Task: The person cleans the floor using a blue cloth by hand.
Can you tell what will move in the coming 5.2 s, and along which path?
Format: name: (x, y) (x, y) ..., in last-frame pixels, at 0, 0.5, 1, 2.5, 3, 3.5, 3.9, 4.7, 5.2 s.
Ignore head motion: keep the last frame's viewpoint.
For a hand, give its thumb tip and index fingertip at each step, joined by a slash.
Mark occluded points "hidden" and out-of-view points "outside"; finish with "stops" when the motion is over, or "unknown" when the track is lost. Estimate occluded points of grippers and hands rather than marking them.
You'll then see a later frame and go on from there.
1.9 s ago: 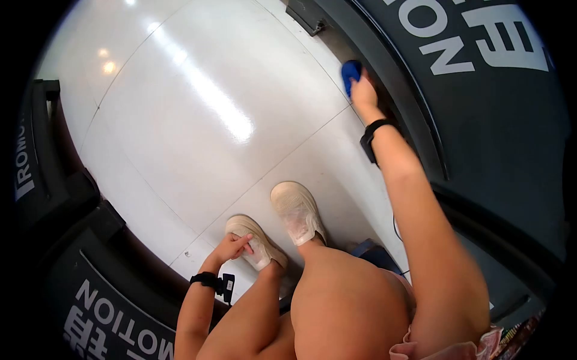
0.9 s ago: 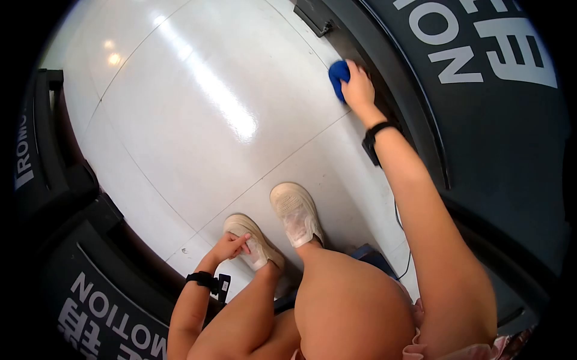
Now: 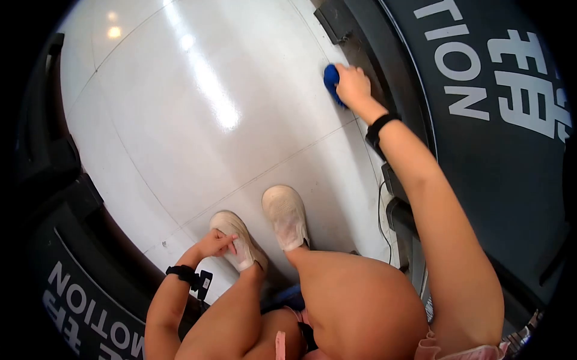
blue cloth: (334, 83) (322, 85) (283, 141) (348, 64) (285, 135) (257, 56) (285, 18) (352, 123) (330, 210)
right hand: (343, 78)/(338, 68) (330, 85)/(321, 66) (291, 150)/(277, 132) (345, 59)/(362, 59) (296, 139)/(280, 123) (265, 56)/(255, 41) (282, 12)/(301, 3) (350, 120)/(371, 108) (340, 216)/(333, 198)

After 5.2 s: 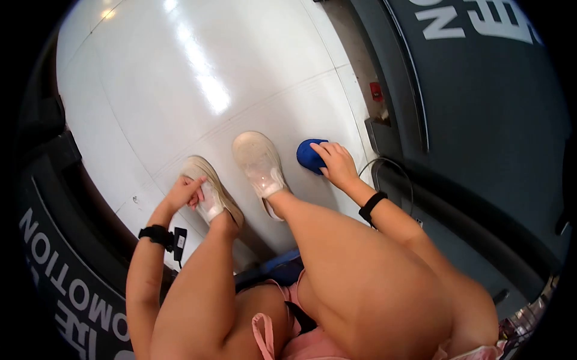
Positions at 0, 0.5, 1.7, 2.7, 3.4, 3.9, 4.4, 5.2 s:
blue cloth: (312, 156) (314, 161) (313, 162) (268, 101) (218, 143) (326, 58) (259, 136) (287, 121)
left hand: (204, 174)/(199, 197) (223, 199)/(219, 219) (313, 278)/(328, 281) (209, 226)/(209, 230) (218, 204)/(221, 227) (219, 203)/(221, 227) (220, 203)/(221, 227) (215, 203)/(219, 222)
right hand: (322, 164)/(314, 141) (323, 166)/(312, 152) (327, 166)/(309, 155) (274, 101)/(269, 82) (233, 146)/(213, 135) (325, 55)/(338, 48) (275, 142)/(254, 130) (301, 123)/(281, 110)

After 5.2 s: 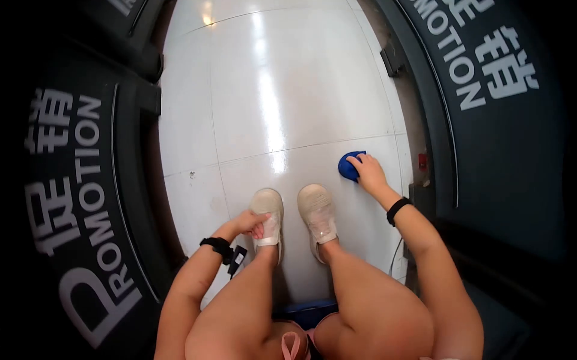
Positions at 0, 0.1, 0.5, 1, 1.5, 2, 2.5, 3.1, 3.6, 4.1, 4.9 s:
blue cloth: (352, 166) (351, 166) (330, 145) (284, 151) (289, 151) (258, 146) (177, 177) (217, 230) (204, 203) (190, 171) (187, 152)
left hand: (268, 210)/(262, 229) (261, 215)/(254, 237) (243, 226)/(241, 247) (262, 163)/(248, 159) (277, 148)/(297, 136) (246, 146)/(257, 134) (178, 182)/(166, 175) (219, 239)/(205, 232) (203, 206)/(191, 206) (189, 173)/(178, 171) (185, 151)/(173, 154)
right hand: (360, 172)/(350, 156) (358, 173)/(349, 156) (328, 145)/(341, 135) (325, 158)/(329, 148) (339, 160)/(337, 159) (345, 165)/(342, 166) (342, 170)/(342, 169) (337, 188)/(338, 185) (342, 188)/(342, 187) (333, 190)/(332, 190) (327, 201)/(326, 200)

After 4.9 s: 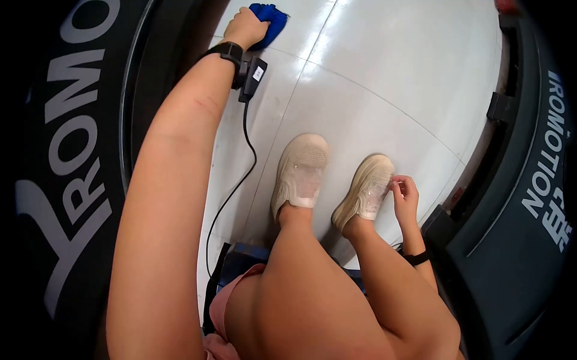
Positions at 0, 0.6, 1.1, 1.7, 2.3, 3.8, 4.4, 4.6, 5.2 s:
blue cloth: (268, 23) (255, 108) (269, 23) (271, 58) (290, 58) (225, 55) (221, 40) (219, 27) (242, 56)
left hand: (267, 20)/(246, 15) (254, 110)/(240, 100) (269, 27)/(251, 19) (271, 49)/(251, 42) (290, 69)/(274, 51) (225, 52)/(206, 48) (223, 31)/(210, 40) (221, 17)/(211, 28) (246, 55)/(223, 49)
right hand: (395, 180)/(394, 178) (393, 176)/(392, 174) (390, 171)/(390, 170) (373, 187)/(385, 187) (375, 185)/(384, 187) stops

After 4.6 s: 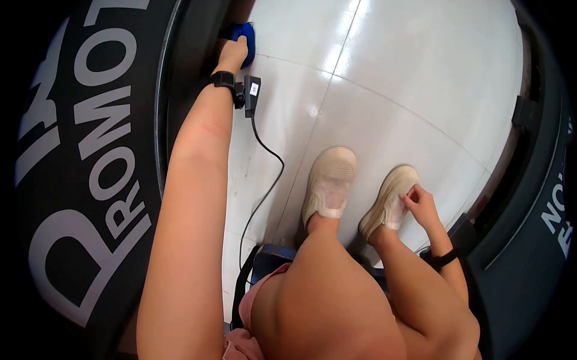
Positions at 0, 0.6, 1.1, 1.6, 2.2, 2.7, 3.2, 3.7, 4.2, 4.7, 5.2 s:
blue cloth: (243, 42) (268, 72) (267, 55) (261, 50) (381, 57) (223, 49) (232, 66) (252, 102) (262, 127) (285, 128) (362, 153)
left hand: (243, 33)/(234, 43) (272, 71)/(249, 65) (270, 57)/(246, 48) (264, 50)/(239, 46) (373, 60)/(367, 43) (230, 38)/(219, 43) (235, 72)/(206, 69) (260, 110)/(234, 102) (265, 138)/(242, 124) (288, 136)/(270, 121) (358, 159)/(357, 144)
right hand: (403, 193)/(411, 198) (402, 193)/(410, 197) (402, 194)/(410, 199) (401, 194)/(408, 198) (396, 208)/(400, 206) (404, 205)/(408, 203) (405, 203)/(407, 199) (404, 200)/(406, 199) (387, 225)/(392, 220) stops

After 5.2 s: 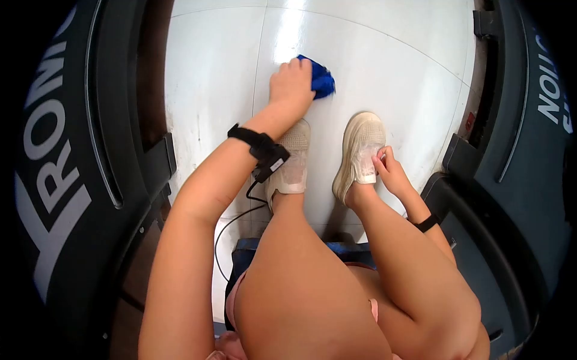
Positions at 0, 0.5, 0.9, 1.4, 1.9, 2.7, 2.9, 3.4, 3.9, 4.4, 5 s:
blue cloth: (316, 78) (327, 27) (272, 68) (229, 146) (238, 64) (239, 86) (238, 124) (241, 113) (251, 8) (274, 76) (279, 96)
left hand: (313, 87)/(306, 69) (321, 31)/(309, 15) (267, 73)/(253, 56) (231, 153)/(214, 140) (237, 68)/(219, 60) (236, 91)/(221, 78) (238, 131)/(224, 119) (241, 118)/(226, 107) (249, 12)/(229, 5) (268, 88)/(259, 69) (275, 108)/(266, 90)
right hand: (373, 156)/(379, 155) (374, 156)/(382, 157) (375, 157)/(382, 158) (374, 159)/(377, 151) (374, 158)/(377, 155) (374, 158)/(376, 154) (374, 158)/(377, 153) (373, 157)/(377, 152) (380, 151)/(385, 148) (384, 154)/(390, 154) (391, 150)/(394, 143)

